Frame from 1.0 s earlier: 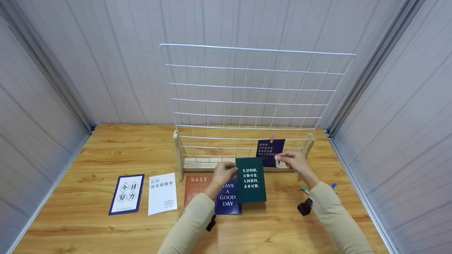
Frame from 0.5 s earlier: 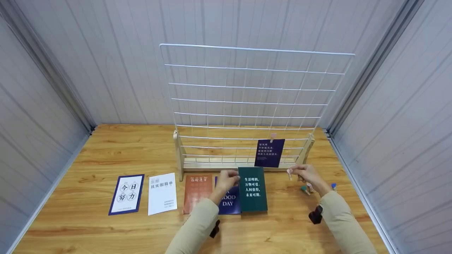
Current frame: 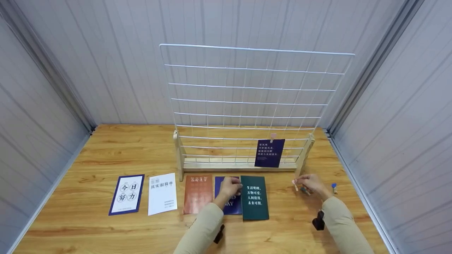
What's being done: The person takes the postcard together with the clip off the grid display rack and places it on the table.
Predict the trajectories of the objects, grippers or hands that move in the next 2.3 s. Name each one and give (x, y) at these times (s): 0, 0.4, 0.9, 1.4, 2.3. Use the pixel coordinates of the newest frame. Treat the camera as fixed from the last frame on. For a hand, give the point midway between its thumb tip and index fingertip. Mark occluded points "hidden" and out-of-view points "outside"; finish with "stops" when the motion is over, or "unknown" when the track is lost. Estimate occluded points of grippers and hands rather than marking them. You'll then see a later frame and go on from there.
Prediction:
left hand: (239, 182) (239, 184) (240, 184) (239, 180) (242, 159)
right hand: (292, 180) (293, 185) (295, 186) (296, 186) (292, 156)

